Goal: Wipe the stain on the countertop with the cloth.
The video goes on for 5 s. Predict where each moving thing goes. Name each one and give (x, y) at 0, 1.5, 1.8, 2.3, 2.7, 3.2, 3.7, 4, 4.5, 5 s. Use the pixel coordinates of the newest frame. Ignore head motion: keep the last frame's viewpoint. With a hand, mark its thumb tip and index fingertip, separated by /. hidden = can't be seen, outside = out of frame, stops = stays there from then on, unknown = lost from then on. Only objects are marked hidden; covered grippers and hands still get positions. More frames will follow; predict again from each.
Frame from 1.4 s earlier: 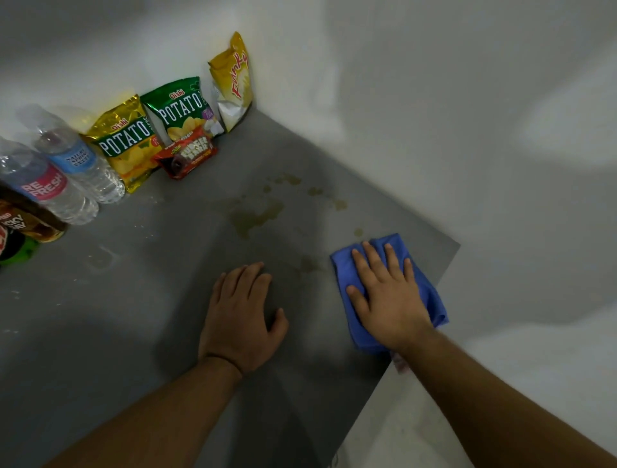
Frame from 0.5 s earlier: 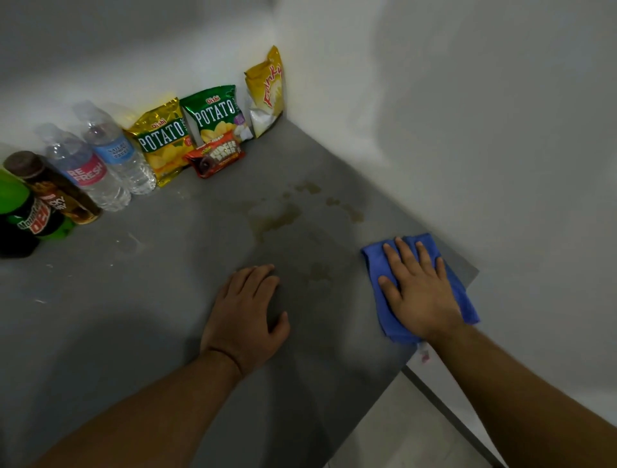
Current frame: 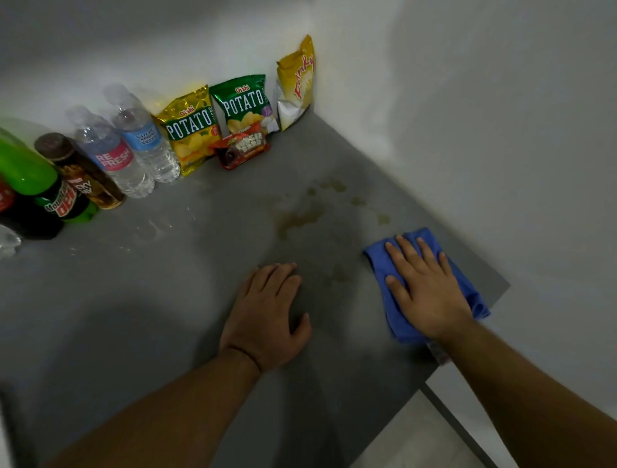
blue cloth: (422, 284) (369, 280) (334, 279) (325, 257) (334, 235) (324, 225) (318, 217) (299, 232) (282, 212) (266, 205)
left hand: (304, 319)/(294, 286) (280, 290)/(276, 266) (245, 265)/(241, 241) (239, 261)/(228, 232) stops
right hand: (391, 273)/(392, 242) (343, 277)/(337, 245) (303, 283)/(300, 250) (293, 256)/(294, 227) (303, 228)/(306, 202) (295, 221)/(296, 196) (290, 214)/(288, 192) (274, 240)/(264, 217) (259, 219)/(248, 199) (241, 210)/(229, 195)

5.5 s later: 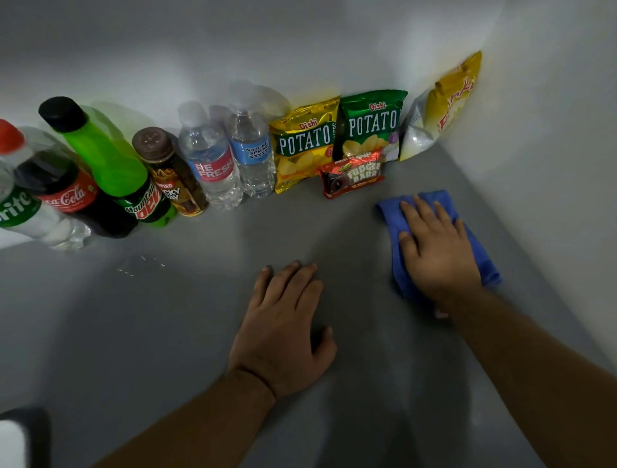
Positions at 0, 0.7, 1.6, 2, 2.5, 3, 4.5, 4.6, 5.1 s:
blue cloth: (436, 247) (439, 254) (489, 302) (521, 316) (551, 367) (583, 413) outside outside outside
left hand: (326, 329)/(316, 285) (327, 329)/(315, 286) (342, 335)/(324, 290) (416, 368)/(397, 319) (421, 374)/(397, 324) (416, 371)/(395, 324) outside outside outside
right hand: (405, 229)/(406, 202) (399, 240)/(407, 210) (453, 280)/(469, 248) (489, 296)/(499, 261) (514, 342)/(527, 303) (544, 385)/(557, 343) outside outside outside

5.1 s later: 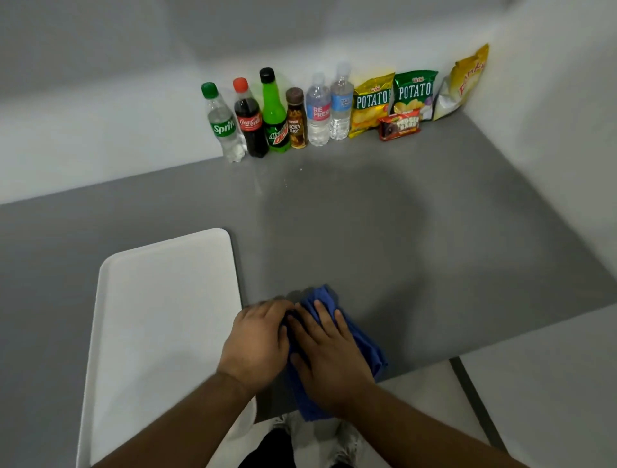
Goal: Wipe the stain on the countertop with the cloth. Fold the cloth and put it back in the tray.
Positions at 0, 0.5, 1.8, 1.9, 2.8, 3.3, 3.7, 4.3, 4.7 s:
blue cloth: (331, 349) (311, 313) (427, 215) (414, 203) (282, 247) (312, 337) (311, 371) (320, 340) (317, 345)
left hand: (285, 326)/(295, 307) (260, 287)/(270, 275) (258, 215)/(258, 201) (256, 215)/(256, 200) (227, 224)/(233, 209) (260, 307)/(265, 293) (281, 351)/(284, 339) (269, 324)/(276, 316) (271, 388)/(282, 374)
right hand: (293, 350)/(290, 312) (273, 321)/(275, 285) (404, 201)/(424, 186) (391, 189)/(410, 173) (257, 248)/(258, 221) (277, 335)/(287, 298) (318, 358)/(314, 322) (364, 293)/(357, 289) (383, 362)/(370, 354)

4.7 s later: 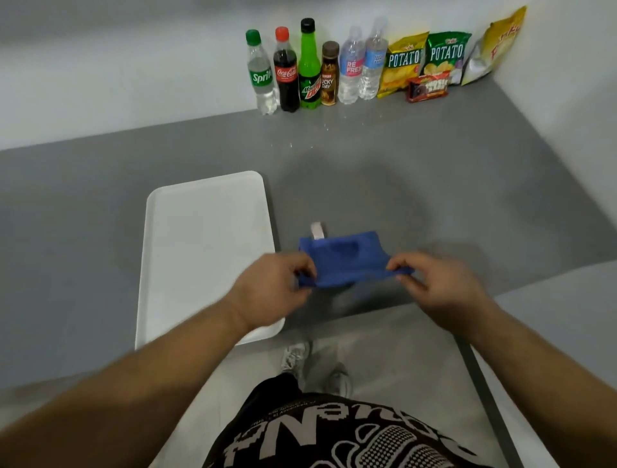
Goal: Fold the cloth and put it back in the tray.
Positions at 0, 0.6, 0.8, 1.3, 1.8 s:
blue cloth: (344, 261) (346, 277) (346, 279) (320, 275) (235, 314)
left hand: (304, 291)/(313, 280) (297, 271)/(308, 255) (303, 273)/(309, 262) (281, 276)/(279, 270) (196, 311)/(199, 303)
right hand: (401, 279)/(390, 271) (381, 255)/(374, 245) (375, 259)/(382, 249) (360, 260)/(366, 255) (276, 291)/(278, 272)

